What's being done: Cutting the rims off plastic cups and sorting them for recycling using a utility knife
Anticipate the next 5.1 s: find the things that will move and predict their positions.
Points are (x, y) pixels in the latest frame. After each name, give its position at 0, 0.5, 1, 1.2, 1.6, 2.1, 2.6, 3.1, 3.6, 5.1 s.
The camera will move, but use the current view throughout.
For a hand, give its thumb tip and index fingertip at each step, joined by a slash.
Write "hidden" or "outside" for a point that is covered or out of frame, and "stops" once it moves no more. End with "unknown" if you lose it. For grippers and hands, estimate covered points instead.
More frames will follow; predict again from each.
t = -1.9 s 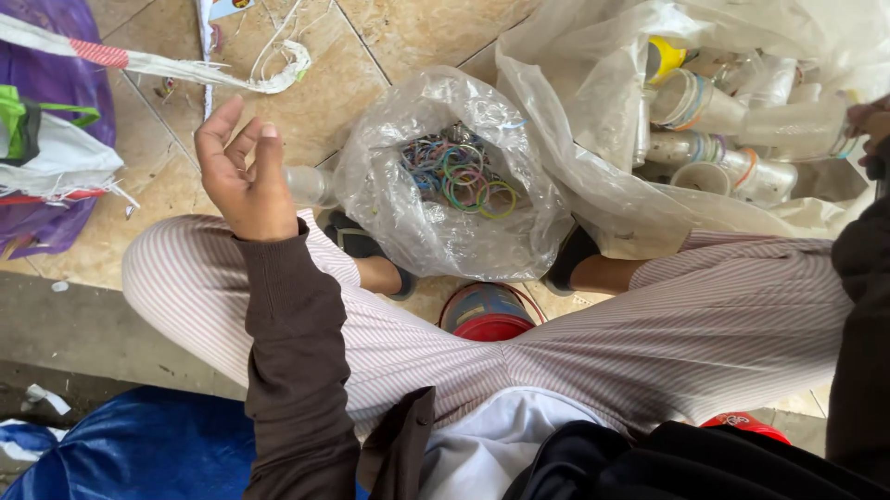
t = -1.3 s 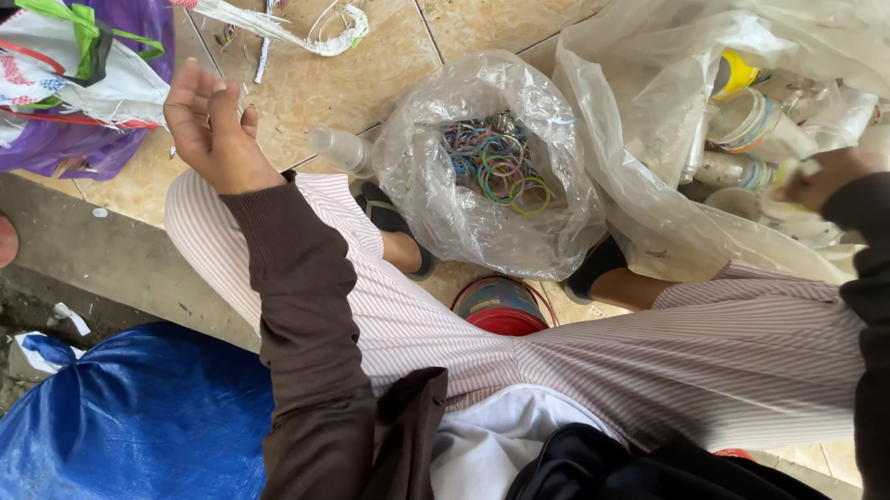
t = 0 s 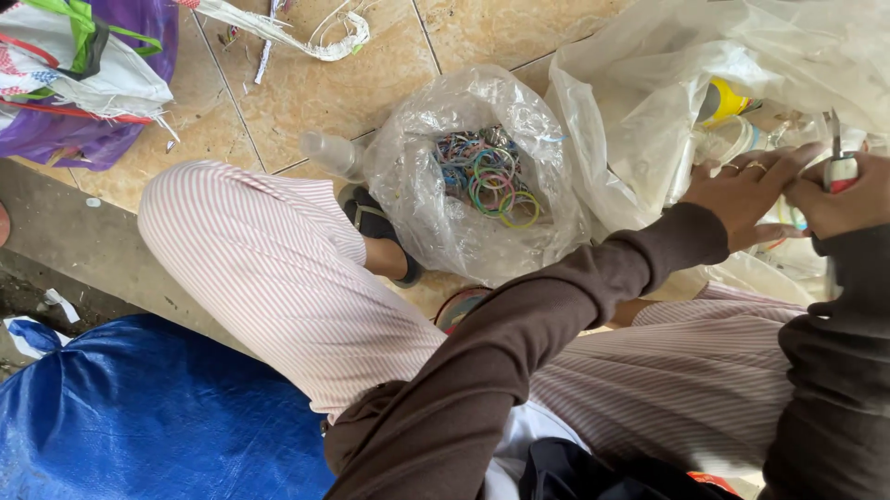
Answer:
utility knife with red and white handle: (839, 167) outside (657, 208) (639, 199) (569, 203) (569, 190) (561, 191) (555, 190) (548, 188) (554, 199)
clear plastic cup with green, blue and white rim: hidden (819, 110) (554, 175) (514, 152) (513, 152) (514, 200) (505, 210) (505, 207) (510, 198) (500, 174)
left hand: (798, 233)/(809, 151) (716, 155)/(703, 113) (566, 212)/(557, 149) (531, 186)/(485, 162) (522, 179)/(503, 175) (501, 153)/(495, 187) (511, 159)/(518, 170) (512, 161)/(509, 177) (517, 162)/(507, 183) (529, 192)/(503, 151)
right hand: (798, 187)/(799, 192) (883, 149)/outside (607, 200)/(612, 171) (597, 200)/(604, 161) (566, 207)/(562, 180) (564, 192)/(556, 143) (562, 204)/(542, 171) (550, 200)/(532, 168) (543, 199)/(534, 176) (547, 219)/(543, 151)

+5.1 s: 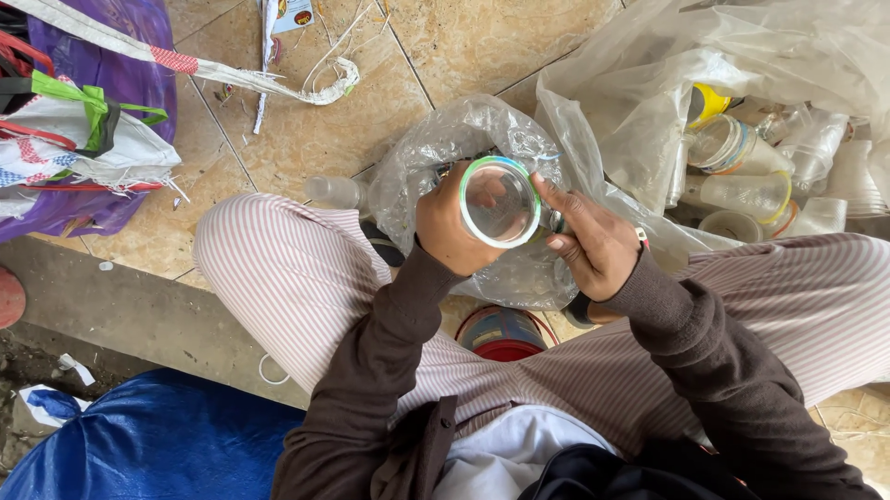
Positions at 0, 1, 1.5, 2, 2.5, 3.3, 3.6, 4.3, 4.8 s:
utility knife with red and white handle: (552, 221) (563, 231) (563, 232) (557, 233) (549, 231) (548, 239) (545, 226) (548, 219) (550, 240)
clear plastic cup with green, blue and white rim: (498, 203) (505, 223) (503, 226) (500, 225) (499, 223) (499, 227) (495, 201) (489, 197) (491, 219)
left hand: (528, 216)/(499, 181) (524, 243)/(514, 208) (521, 258)/(511, 218) (514, 260)/(505, 217) (509, 260)/(504, 221) (511, 272)/(508, 245) (519, 227)/(502, 177) (520, 230)/(493, 177) (516, 248)/(502, 198)
right hand: (548, 240)/(536, 177) (554, 247)/(543, 204) (554, 250)/(549, 208) (551, 250)/(542, 209) (547, 247)/(528, 199) (544, 252)/(528, 214) (531, 246)/(535, 209) (545, 245)/(543, 201) (549, 262)/(534, 192)

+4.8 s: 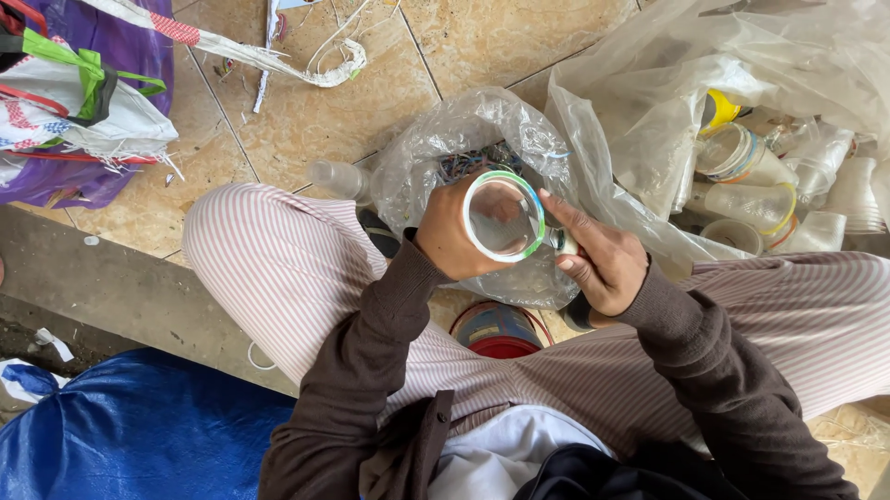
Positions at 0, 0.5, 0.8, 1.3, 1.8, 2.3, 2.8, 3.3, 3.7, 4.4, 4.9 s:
utility knife with red and white handle: (562, 242) (560, 241) (562, 242) (564, 243) (563, 247) (562, 252) (562, 257) (560, 261) (558, 262) (565, 230) (562, 239)
clear plastic cup with green, blue and white rim: (502, 217) (503, 221) (506, 226) (508, 232) (506, 241) (504, 248) (505, 253) (504, 260) (502, 265) (508, 219) (507, 227)
left hand: (526, 248)/(516, 196) (518, 254)/(514, 219) (518, 260)/(514, 223) (517, 271)/(519, 230) (516, 282)/(516, 246) (507, 292)/(510, 268) (508, 303)/(509, 278) (502, 298)/(502, 279) (503, 306)/(503, 286) (527, 259)/(523, 217) (517, 263)/(520, 231)
right hand: (559, 264)/(548, 192) (561, 267)/(551, 192) (560, 269)/(546, 198) (563, 268)/(545, 207) (563, 271)/(547, 218) (562, 279)/(544, 230) (562, 284)/(541, 224) (561, 288)/(538, 229) (558, 289)/(534, 234) (552, 254)/(543, 182) (554, 265)/(539, 200)

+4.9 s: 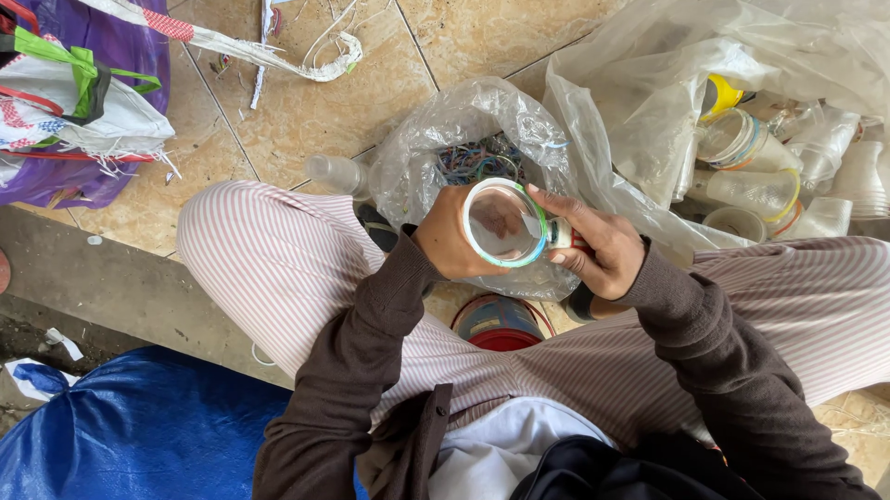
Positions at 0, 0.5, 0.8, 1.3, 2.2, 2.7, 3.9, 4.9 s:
utility knife with red and white handle: (559, 233) (560, 238) (560, 241) (561, 249) (560, 250) (560, 255) (560, 213) (560, 225)
clear plastic cup with green, blue and white rim: (503, 222) (503, 231) (502, 237) (501, 244) (495, 240) (496, 248) (504, 197) (503, 220)
left hand: (514, 258)/(516, 226) (512, 272)/(518, 234) (511, 283)/(517, 246) (507, 285)/(511, 257) (499, 287)/(500, 261) (500, 291)/(498, 269) (524, 235)/(505, 169) (524, 255)/(524, 222)
right hand: (551, 260)/(535, 195) (556, 265)/(537, 205) (557, 269)/(540, 210) (556, 274)/(538, 214) (557, 275)/(533, 217) (554, 280)/(528, 216) (545, 235)/(545, 181) (548, 245)/(543, 194)

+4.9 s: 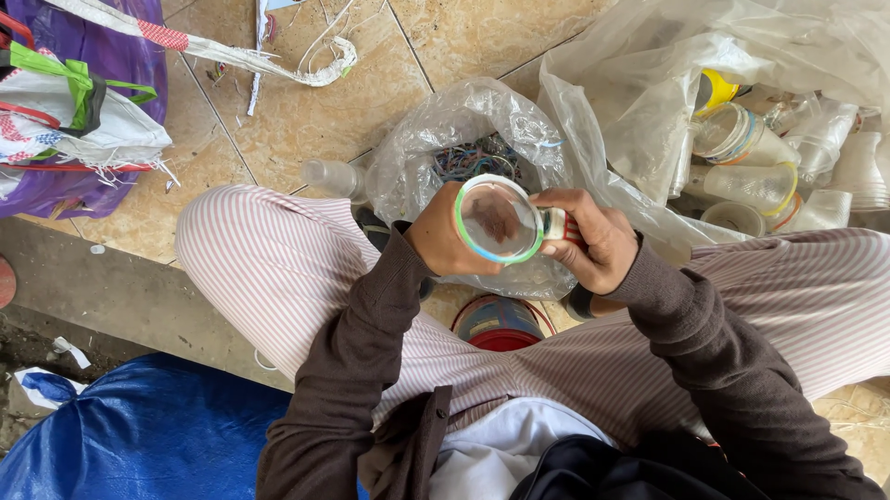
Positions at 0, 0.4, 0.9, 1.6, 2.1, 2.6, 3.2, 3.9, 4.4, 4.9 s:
utility knife with red and white handle: (555, 224) (557, 207) (557, 227) (544, 199) (550, 212) (553, 215) (555, 222) (560, 220) (557, 228) (563, 200)
clear plastic cup with green, blue and white rim: (498, 219) (505, 196) (501, 219) (493, 177) (495, 186) (497, 197) (497, 207) (493, 202) (494, 214) (505, 182)
left hand: (519, 254)/(518, 221) (532, 230)/(515, 176) (518, 255)/(515, 217) (527, 197)/(503, 156) (520, 211)/(510, 172) (525, 224)/(515, 183) (518, 239)/(517, 199) (510, 232)/(513, 194) (509, 249)/(512, 208) (535, 208)/(503, 157)
right hand: (543, 244)/(537, 193) (542, 225)/(540, 162) (547, 249)/(537, 191) (534, 224)/(539, 158) (536, 238)/(533, 161) (538, 238)/(535, 177) (542, 250)/(536, 194) (555, 245)/(544, 177) (554, 251)/(539, 201) (553, 215)/(543, 164)

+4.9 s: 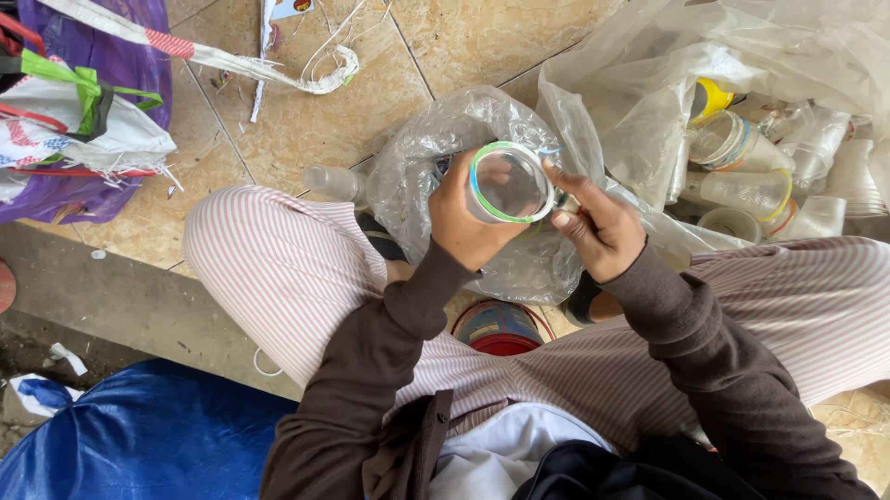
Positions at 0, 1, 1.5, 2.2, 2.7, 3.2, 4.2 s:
utility knife with red and white handle: (565, 203) (558, 220) (567, 218) (568, 231) (569, 234) (571, 231) (581, 260)
clear plastic cup with green, blue and white rim: (506, 185) (498, 199) (502, 202) (502, 216) stops
green, blue and white plastic rim ring: hidden hidden (510, 199) (521, 219) (523, 220) (531, 221) (546, 169)
left hand: (536, 211)/(504, 160) (511, 230)/(511, 188) (506, 228)/(514, 195) (510, 251)/(518, 214) (517, 259)/(515, 236) (525, 271)/(528, 243) (517, 280)/(537, 250)
right hand: (554, 218)/(544, 167) (550, 241)/(535, 192) (557, 237)/(542, 186) (563, 254)/(543, 208) (566, 254)/(543, 205) (564, 251)/(543, 202) (589, 211)/(570, 193)

